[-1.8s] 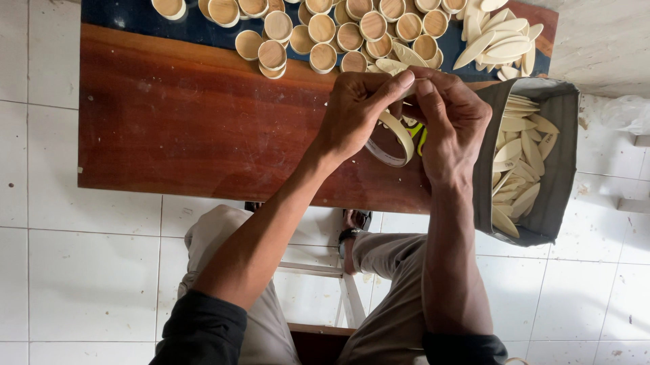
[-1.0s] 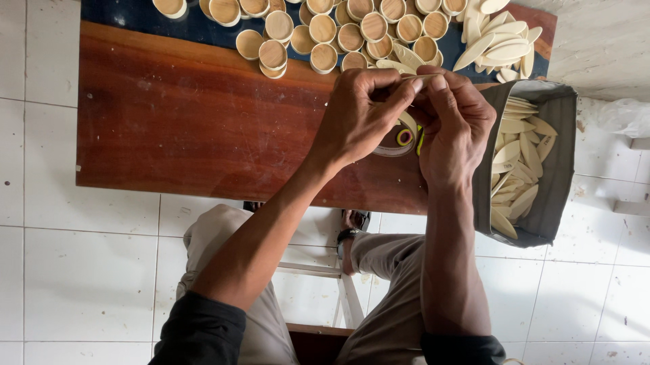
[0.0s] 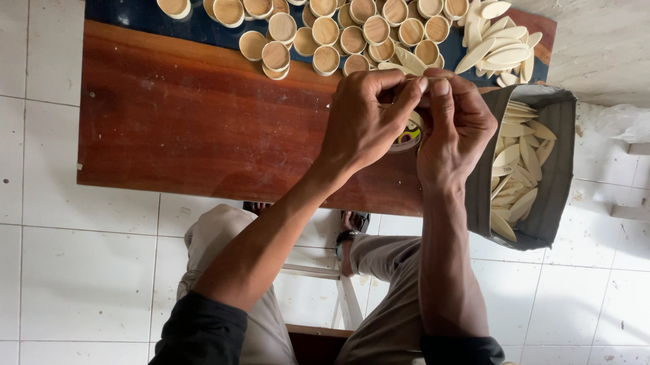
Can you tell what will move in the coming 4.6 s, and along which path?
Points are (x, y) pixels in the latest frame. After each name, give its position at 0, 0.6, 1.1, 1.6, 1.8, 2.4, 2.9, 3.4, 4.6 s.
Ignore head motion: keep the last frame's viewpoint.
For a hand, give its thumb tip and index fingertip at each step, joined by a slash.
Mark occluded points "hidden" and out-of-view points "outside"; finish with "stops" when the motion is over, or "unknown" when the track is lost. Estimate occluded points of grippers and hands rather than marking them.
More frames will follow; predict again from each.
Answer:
roll of clear tape: (397, 126) (399, 131) (383, 128) (376, 124) (375, 129) (377, 139) (380, 138) (384, 137) (387, 139)
leaf-shaped wooden piece: (427, 80) (430, 85) (425, 86) (434, 83) (432, 89) (441, 99) (445, 98) (448, 99) (456, 103)
left hand: (423, 81)/(385, 113) (428, 85)/(393, 117) (423, 92)/(379, 121) (420, 93)/(383, 103) (427, 98)/(374, 89) (433, 101)/(399, 127) (437, 101)/(394, 128) (441, 100)/(396, 126) (445, 102)/(408, 134)
right hand: (442, 82)/(429, 76) (437, 93)/(433, 87) (450, 90)/(440, 86) (464, 93)/(457, 85) (470, 94)/(464, 89) (478, 96)/(474, 97) (483, 92)/(478, 96) (486, 92)/(480, 98) (494, 100)/(490, 97)

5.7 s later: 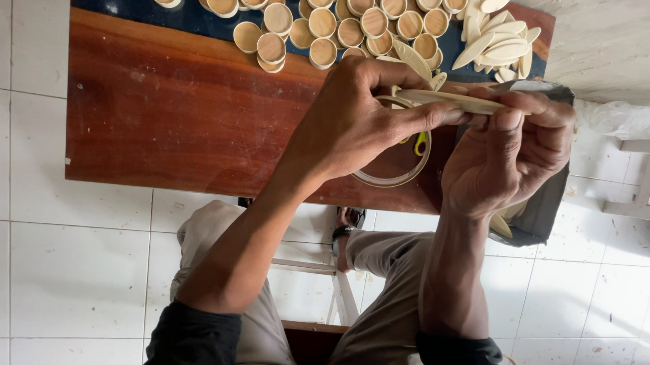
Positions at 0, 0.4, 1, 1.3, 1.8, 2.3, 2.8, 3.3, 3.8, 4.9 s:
roll of clear tape: (389, 141) (387, 143) (387, 139) (386, 138) (386, 137) (384, 129) (383, 128) (382, 130) (382, 132) (376, 116)
left hand: (460, 112)/(416, 131) (461, 118)/(442, 124) (459, 109)/(409, 133) (459, 109)/(404, 133) (458, 107)/(423, 130) (452, 100)/(430, 95) (440, 98)/(408, 98) (429, 101)/(376, 123) (436, 117)/(408, 100) (435, 111)/(404, 86)
right hand: (512, 110)/(514, 107) (517, 113)/(518, 108) (515, 114)/(513, 106) (516, 113)/(511, 106) (514, 111)/(511, 106) (493, 105)/(489, 100) (463, 95)/(464, 94) (463, 106)/(467, 102) (446, 109)/(451, 98) (458, 108)/(463, 105)

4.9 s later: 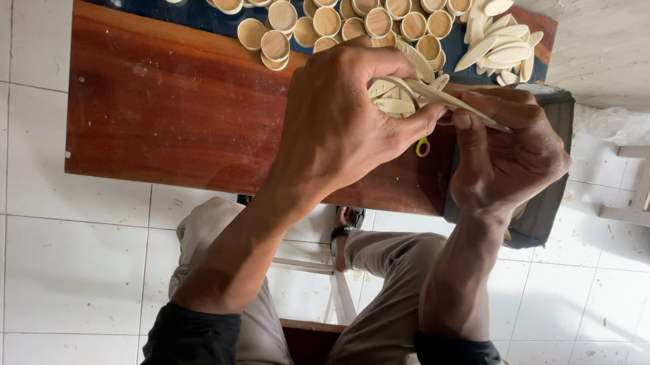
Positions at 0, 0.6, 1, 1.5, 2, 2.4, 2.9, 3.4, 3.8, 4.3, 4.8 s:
roll of clear tape: (382, 116) (381, 122) (384, 124) (385, 124) (383, 124) (383, 122) (381, 117) (372, 99) hidden hidden hidden
leaf-shaped wooden piece: (457, 104) (460, 109) (465, 112) (465, 112) (464, 112) (460, 115) (451, 112) (448, 111) (439, 99) (409, 102) (397, 121)
left hand: (442, 112)/(411, 86) (439, 110)/(413, 86) (444, 107)/(423, 92) (445, 108)/(422, 93) (441, 107)/(424, 93) (440, 104)/(420, 94) (434, 112)/(408, 97) (419, 131)/(381, 82) (398, 93)/(403, 74) (409, 105)/(375, 108) (392, 119)/(345, 130)
right hand: (464, 109)/(470, 106) (468, 115)/(474, 109) (470, 116)/(480, 111) (470, 117)/(479, 114) (470, 119)/(477, 115) (461, 119)/(471, 117) (445, 104)/(446, 103) (447, 103)/(451, 103) (448, 95)/(445, 94) (426, 106)/(428, 112) (410, 123)/(405, 138)

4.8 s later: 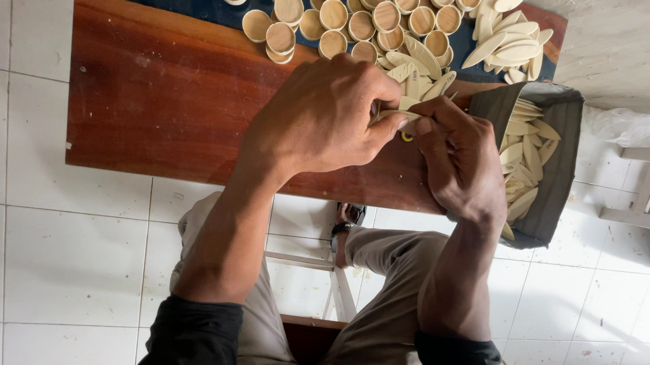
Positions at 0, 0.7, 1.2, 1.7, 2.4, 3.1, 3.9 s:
leaf-shaped wooden piece: (406, 117) (410, 119) (414, 120) (419, 122) (422, 117) (430, 114) (420, 118)
left hand: (401, 115)/(353, 125) (398, 111)/(359, 127) (402, 110)/(361, 128) (398, 113)/(366, 132) (397, 108)/(367, 129) (408, 103)/(393, 122) (409, 115)/(378, 132)
right hand: (420, 119)/(413, 135) (419, 120)/(414, 135) (426, 121)/(418, 132) (437, 123)/(426, 132) (439, 118)/(427, 126) (444, 113)/(428, 126) (429, 113)/(431, 130)

